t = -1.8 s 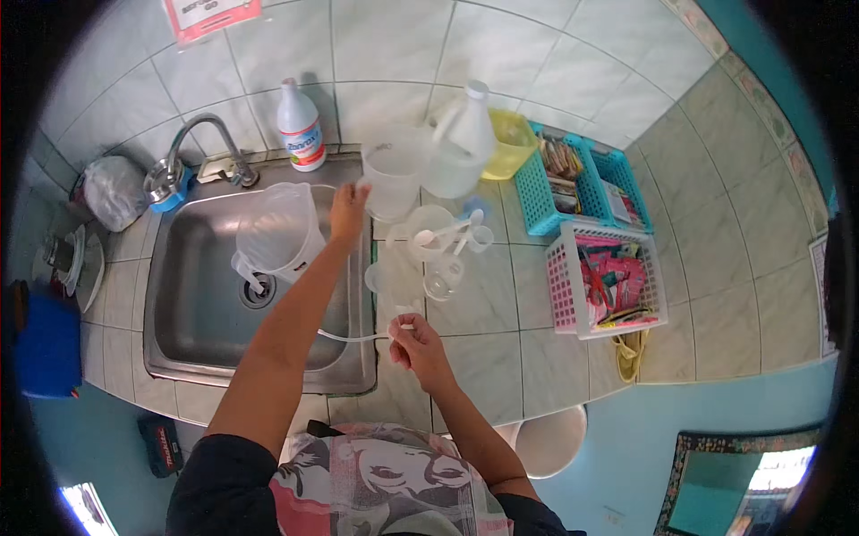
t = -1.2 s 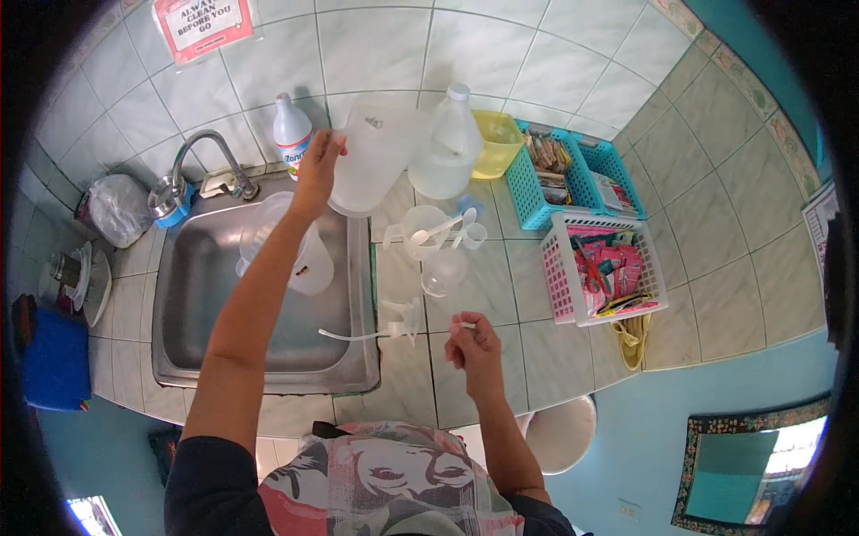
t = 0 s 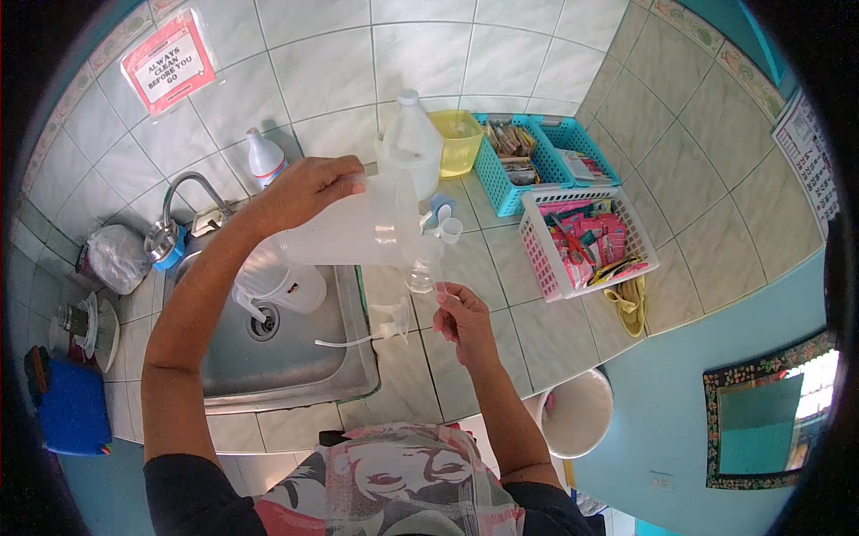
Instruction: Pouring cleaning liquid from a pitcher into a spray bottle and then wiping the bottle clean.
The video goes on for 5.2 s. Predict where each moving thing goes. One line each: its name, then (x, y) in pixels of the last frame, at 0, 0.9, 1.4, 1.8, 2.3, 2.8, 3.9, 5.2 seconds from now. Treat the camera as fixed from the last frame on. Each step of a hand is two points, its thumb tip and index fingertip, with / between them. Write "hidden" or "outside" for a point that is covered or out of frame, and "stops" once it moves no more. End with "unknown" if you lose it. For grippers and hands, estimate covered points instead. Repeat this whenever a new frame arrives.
tall translucent pitcher: (352, 222) (345, 191) (350, 161) (350, 178) stops
clear plastic spray bottle: (421, 275) (421, 275) (421, 275) (421, 275) (426, 275) (381, 274) (273, 313) (279, 304)
clear long-handled measuring scoop: (431, 257) (430, 251) (434, 250) (429, 247) (431, 250) (399, 251) (287, 293) (282, 278)
left hand: (358, 184)/(356, 179) (309, 157)/(312, 169) (335, 175)/(337, 178) (341, 198)/(334, 196) (446, 295)/(405, 261) (398, 298)/(362, 264) (294, 336)/(253, 307) (305, 324)/(258, 296)
right hand: (441, 291)/(436, 288) (448, 283)/(441, 281) (453, 285)/(447, 282) (448, 284)/(443, 281) (451, 286)/(446, 282) (427, 285)/(422, 282) (323, 313)/(320, 311) (321, 303)/(320, 296)

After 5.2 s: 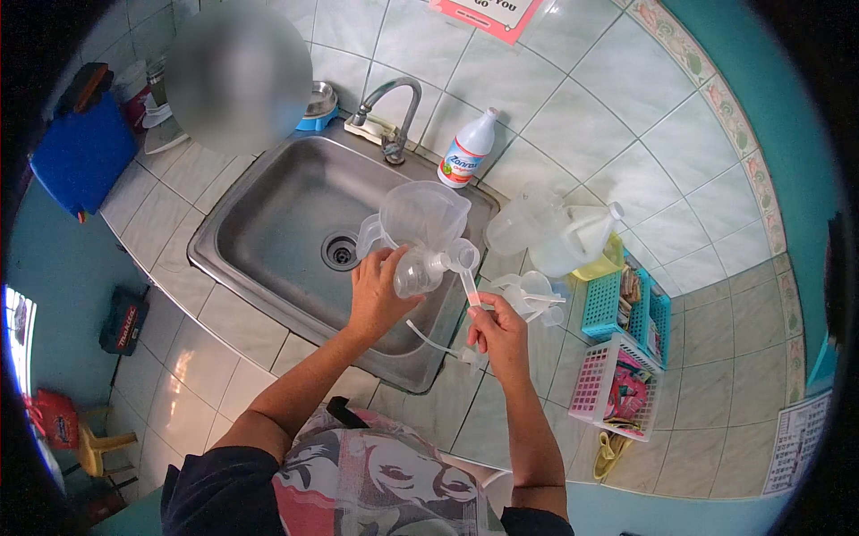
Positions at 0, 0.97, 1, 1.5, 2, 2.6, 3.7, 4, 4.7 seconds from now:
tall translucent pitcher: (521, 224) (521, 224) (521, 224) (521, 224) (521, 224) (521, 222) (496, 256) (480, 256) (476, 253)
clear plastic spray bottle: (419, 271) (424, 274) (424, 274) (369, 262) (362, 284) (361, 256) (381, 274) (382, 279) (384, 282)
clear long-handled measuring scoop: (464, 264) (462, 264) (462, 264) (499, 332) (505, 341) stops
left hand: (415, 300)/(404, 247) (422, 301)/(410, 250) (421, 300)/(410, 249) (372, 285)/(353, 245) (369, 312)/(346, 267) (368, 290)/(349, 247) (388, 306)/(374, 249) (388, 311)/(378, 253) (387, 313)/(379, 256)
right hand: (473, 308)/(471, 299) (467, 316)/(475, 300) (467, 316)/(476, 300) (504, 359)/(500, 359) (515, 322)/(518, 316) (504, 215)/(506, 218) (559, 217)/(553, 231) (531, 217)/(549, 240) (517, 212)/(540, 230)

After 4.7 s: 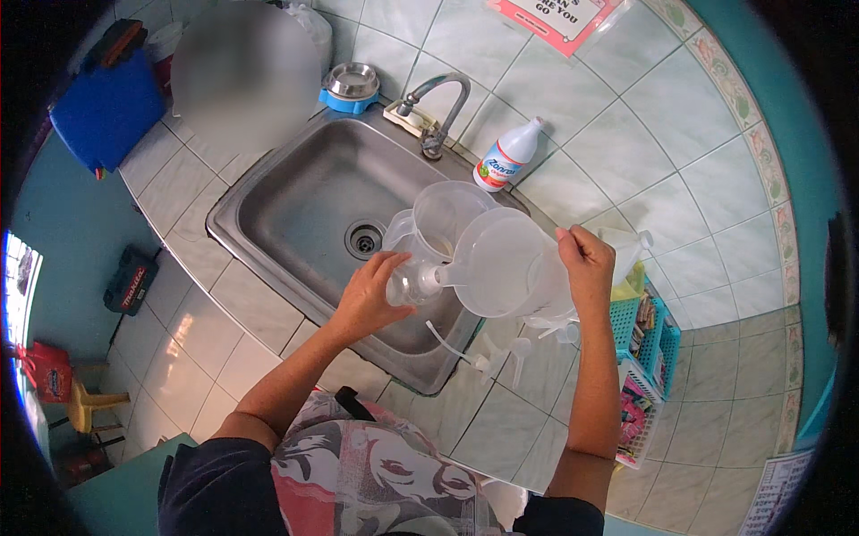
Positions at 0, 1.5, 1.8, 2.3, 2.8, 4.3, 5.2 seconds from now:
tall translucent pitcher: (510, 265) (513, 269) (514, 269) (514, 269) (514, 269) (521, 242) (555, 237)
clear plastic spray bottle: (413, 283) (418, 286) (419, 286) (420, 286) (418, 285) (430, 262) (512, 336)
left hand: (409, 312)/(409, 254) (411, 315)/(412, 259) (411, 316)/(413, 258) (411, 315)/(414, 258) (411, 315)/(415, 259) (427, 302)/(419, 240) (493, 355)/(505, 312)
right hand: (558, 231)/(577, 252) (547, 229)/(566, 246) (547, 229)/(566, 246) (547, 229)/(566, 245) (545, 229)/(565, 244) (575, 213)/(579, 239) (572, 249)/(564, 263)

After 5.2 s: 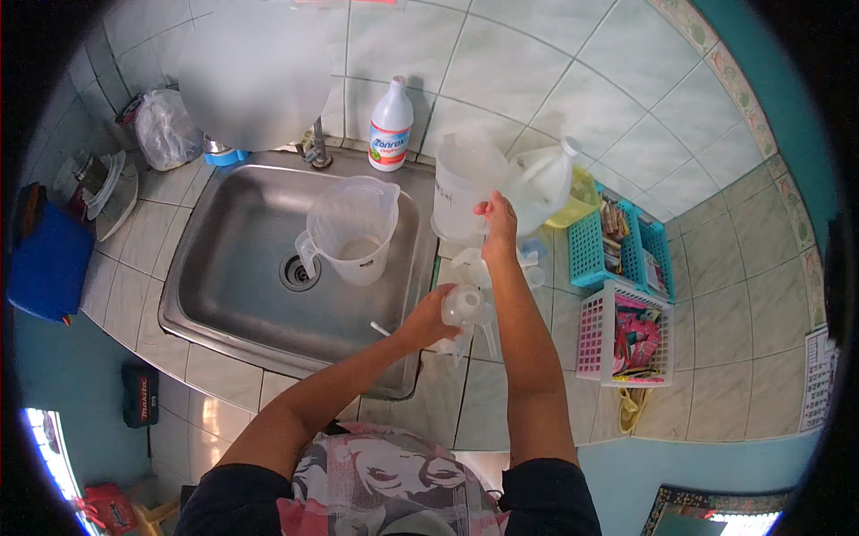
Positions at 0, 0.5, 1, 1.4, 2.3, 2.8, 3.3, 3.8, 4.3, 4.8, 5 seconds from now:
wide clear measuring jug: (352, 228) (352, 228) (352, 228) (348, 226) (381, 221) (401, 223) (410, 220) stops
clear plastic spray bottle: (464, 308) (453, 288) stops
left hand: (458, 332)/(453, 284) (449, 312)/(444, 263) (338, 278)/(340, 273) (293, 224)/(312, 219) (338, 185)/(345, 180) (374, 177)/(365, 181) (400, 178)/(388, 178) (407, 178)/(393, 170) (414, 180)/(394, 171) stops
right hand: (494, 191)/(492, 209) (485, 204)/(474, 210) (510, 254)/(515, 239) (517, 330)/(516, 320) (487, 346)/(485, 337) (482, 356)/(480, 349) (483, 361)/(479, 355) stops

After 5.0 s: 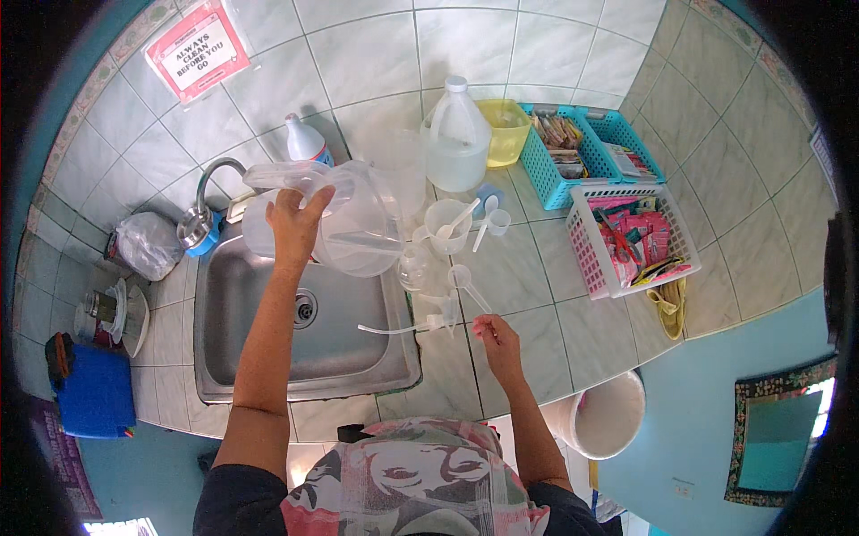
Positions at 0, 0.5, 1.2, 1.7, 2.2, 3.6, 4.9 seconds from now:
wide clear measuring jug: (338, 220) (341, 218) (340, 218) (339, 219) (339, 219) (340, 220) (323, 246)
trigger spray head with tube: (436, 319) (436, 319) (436, 319) (436, 319) (436, 319) (436, 319) (455, 312)
left hand: (327, 191)/(313, 188) (330, 191)/(315, 183) (331, 191)/(314, 184) (331, 190)/(314, 184) (334, 190)/(321, 185) (332, 192)/(320, 189) (279, 263)/(293, 250)

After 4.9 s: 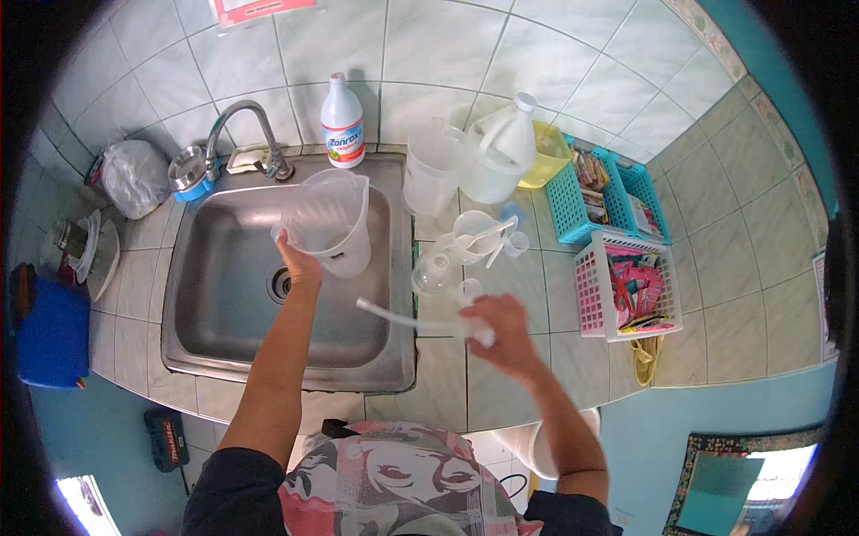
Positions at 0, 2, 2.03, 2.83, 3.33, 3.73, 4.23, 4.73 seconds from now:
clear plastic spray bottle: (432, 273) (421, 294) (424, 298) (417, 276) (424, 312) (412, 323) (427, 250) (420, 243)
trigger spray head with tube: (472, 330) (435, 235) (438, 236) (448, 205) (449, 206) (438, 206) (460, 208) (440, 199)
left hand: (279, 231)/(294, 219) (432, 318)/(419, 255) (432, 322)/(421, 257) (429, 304)/(427, 235) (409, 300)/(452, 275) (371, 280)/(473, 295) (448, 283)/(423, 213) (440, 270)/(405, 204)
right hand: (472, 338)/(465, 313) (444, 266)/(437, 223) (448, 267)/(438, 222) (455, 243)/(448, 196) (473, 247)/(450, 216) (475, 244)/(427, 235) (417, 245)/(431, 189) (435, 239)/(452, 182)

